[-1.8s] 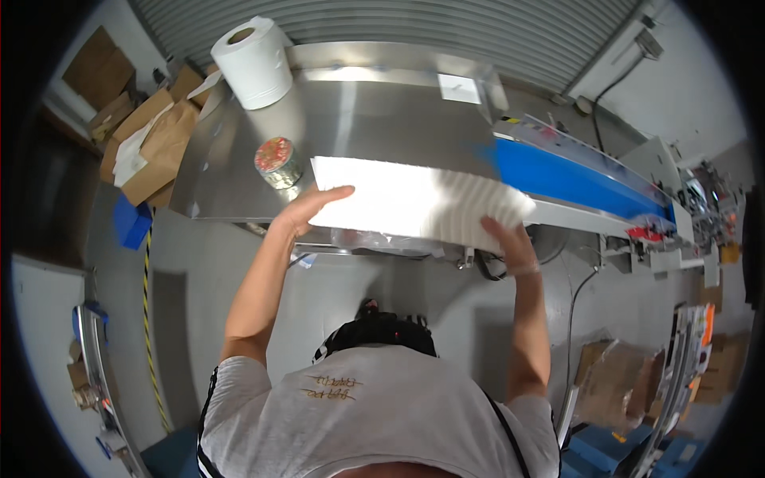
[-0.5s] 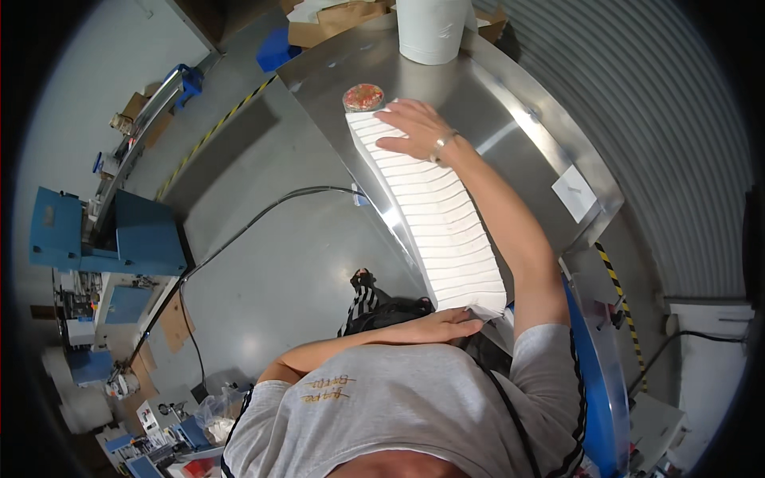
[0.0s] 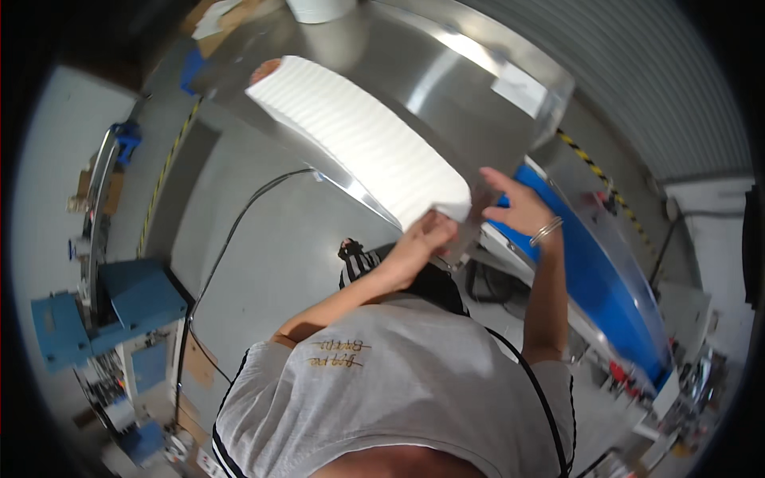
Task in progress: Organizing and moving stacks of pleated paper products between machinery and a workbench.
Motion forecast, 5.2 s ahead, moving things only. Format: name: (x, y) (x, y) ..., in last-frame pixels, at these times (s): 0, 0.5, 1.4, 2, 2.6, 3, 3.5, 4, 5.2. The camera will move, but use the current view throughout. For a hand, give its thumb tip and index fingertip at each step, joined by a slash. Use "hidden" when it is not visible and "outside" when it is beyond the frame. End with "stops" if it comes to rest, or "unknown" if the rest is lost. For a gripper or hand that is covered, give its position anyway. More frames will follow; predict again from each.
long row of white folded napkins: (365, 137) (389, 143) (365, 124) stops
small white napkin stack: hidden hidden (520, 231) (670, 364) (670, 364) (670, 364) (670, 364) (670, 364) hidden
small white napkin stack: hidden hidden hidden (453, 204) (554, 230) (602, 279) (602, 279) (602, 279) hidden
small white napkin stack: hidden hidden hidden hidden (447, 199) (447, 199) (549, 228) (653, 356) (653, 356)
small white napkin stack: hidden hidden hidden hidden hidden hidden (439, 189) (454, 195) (624, 307)
left hand: (455, 221)/(456, 218) (444, 222)/(455, 193) (427, 212)/(435, 188) (424, 207)/(438, 197) (419, 199)/(432, 184) (415, 202)/(434, 192) (410, 192)/(423, 178) (413, 196)/(430, 186) (399, 175)/(408, 158)
right hand: (485, 207)/(482, 167) (465, 213)/(472, 177) (491, 214)/(498, 213) (517, 225)/(533, 204) (566, 228)/(574, 233) (476, 215)/(486, 187) (562, 222)/(562, 230) (446, 205)/(449, 176) (491, 191)/(495, 188)

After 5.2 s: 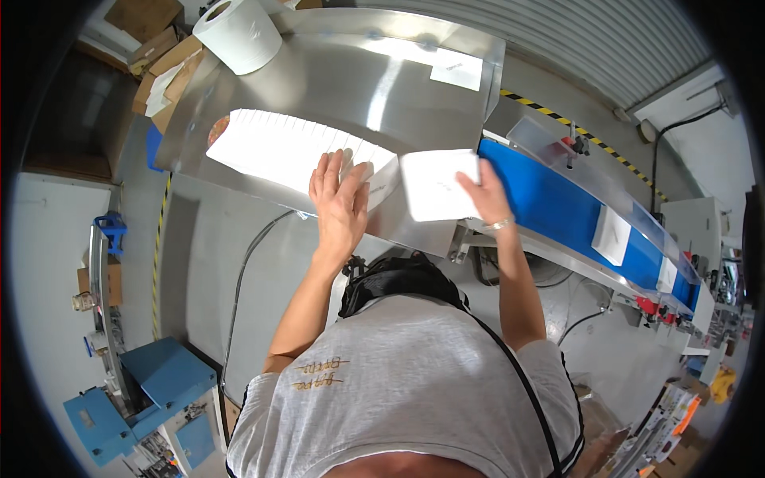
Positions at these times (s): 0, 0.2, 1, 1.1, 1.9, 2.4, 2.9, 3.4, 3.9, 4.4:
small white napkin stack: (440, 184) (518, 183) (625, 239) (625, 239) (625, 239) (625, 239) hidden hidden hidden hidden
small white napkin stack: (384, 182) (384, 182) (449, 182) (495, 181) (617, 236) (617, 236) (617, 236) hidden hidden hidden
small white napkin stack: hidden hidden (377, 176) (377, 176) (435, 176) (648, 238) (648, 238) (648, 238) (648, 238) hidden
small white napkin stack: hidden hidden hidden hidden (370, 173) (370, 173) (429, 167) (678, 271) stops
small white napkin stack: hidden hidden hidden hidden hidden hidden (355, 163) (355, 163) (383, 159) (630, 220)
left hand: (365, 188)/(368, 169) (362, 187)/(369, 169) (356, 179)/(356, 162) (352, 180)/(356, 162) (342, 178)/(340, 158) (339, 180)/(349, 167) (334, 175)/(334, 154) (335, 176)/(343, 161) (331, 172)/(328, 150) (328, 174)/(338, 159)
right hand: (459, 175)/(463, 170) (533, 178)/(542, 181) (467, 170)/(471, 167) (514, 170)/(519, 177) (446, 173)/(452, 173) (459, 173)/(472, 143) (453, 164)/(458, 163) (487, 162)/(508, 141) (421, 167)/(427, 159) (442, 171)/(451, 145)

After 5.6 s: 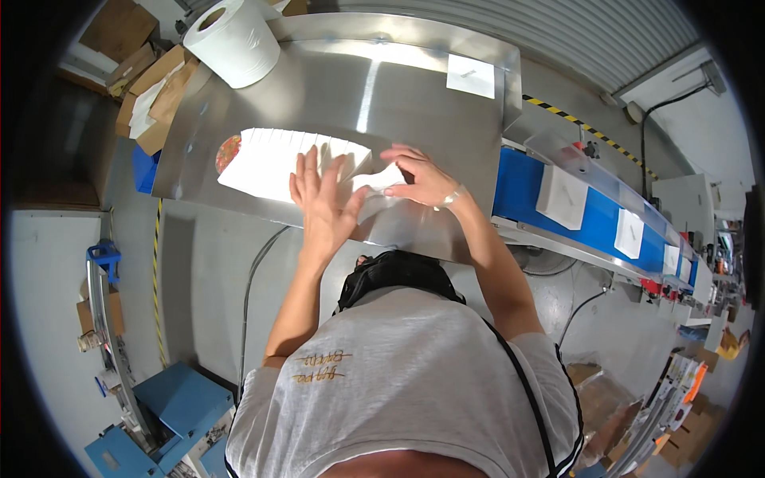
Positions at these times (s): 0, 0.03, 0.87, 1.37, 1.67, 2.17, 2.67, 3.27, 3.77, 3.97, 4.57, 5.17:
small white napkin stack: (380, 182) (382, 187) (660, 238) (660, 238) (660, 238) (660, 238) (660, 238) (660, 238) hidden hidden hidden hidden
small white napkin stack: hidden hidden (339, 170) (496, 175) (640, 233) (640, 233) (640, 233) (640, 233) (640, 233) (640, 233) hidden hidden
small white napkin stack: hidden hidden hidden (348, 173) (348, 173) (394, 172) (629, 225) (629, 225) (629, 225) (629, 225) (629, 225) hidden
small white napkin stack: hidden hidden hidden hidden hidden hidden (342, 167) (449, 173) (654, 240) stops
small white napkin stack: hidden hidden hidden hidden hidden hidden hidden hidden (336, 170) (336, 163) (522, 180) (620, 227)
small white napkin stack: hidden hidden hidden hidden hidden hidden hidden hidden hidden hidden (319, 166) (339, 171)
left hand: (354, 191)/(354, 169) (348, 189)/(345, 166) (341, 189)/(348, 175) (320, 183)/(322, 163) (325, 184)/(331, 169) (315, 177)/(311, 156) (316, 182)/(322, 164) (302, 175)/(302, 156) (308, 180)/(314, 167) (316, 179)/(316, 160) (294, 175)/(296, 157) (292, 171)/(282, 149)
right hand: (393, 187)/(388, 162) (397, 187)/(395, 165) (376, 182)/(371, 152) (520, 171)/(526, 178) (469, 175)/(476, 148) (419, 170)/(422, 165) (458, 171)/(464, 146) (480, 160)/(479, 171) (397, 176)/(391, 145) (348, 177)/(338, 150) (534, 173)/(565, 168) (354, 165)/(357, 154)

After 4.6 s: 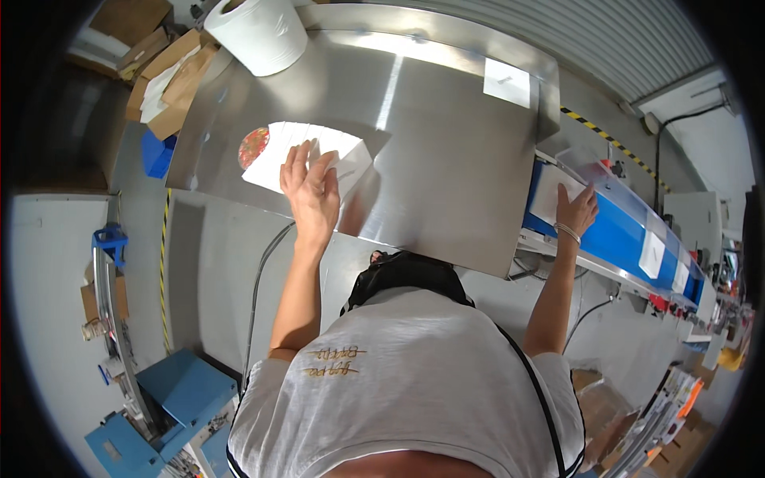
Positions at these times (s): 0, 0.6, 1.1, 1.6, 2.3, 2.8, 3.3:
small white napkin stack: (555, 195) (659, 271) (659, 271) (659, 271) (659, 271) (659, 271) hidden
small white napkin stack: (355, 166) (375, 172) (557, 194) (557, 194) (557, 194) (557, 194) hidden
small white napkin stack: hidden hidden (344, 162) (348, 165) (546, 182) (603, 221) (603, 221)
small white napkin stack: hidden hidden hidden hidden (333, 159) (333, 159) (401, 176)
left hand: (327, 173)/(331, 155) (325, 169)/(316, 145) (316, 171)/(320, 154) (334, 170)/(318, 145) (307, 168)/(308, 150) (310, 170)/(317, 155) (281, 165)/(260, 144)
right hand: (563, 186)/(592, 183) (390, 167)/(393, 155) (556, 181)/(580, 172) (359, 167)/(356, 143) (561, 180)/(574, 179) (364, 163)/(356, 137) (410, 158)/(415, 155)

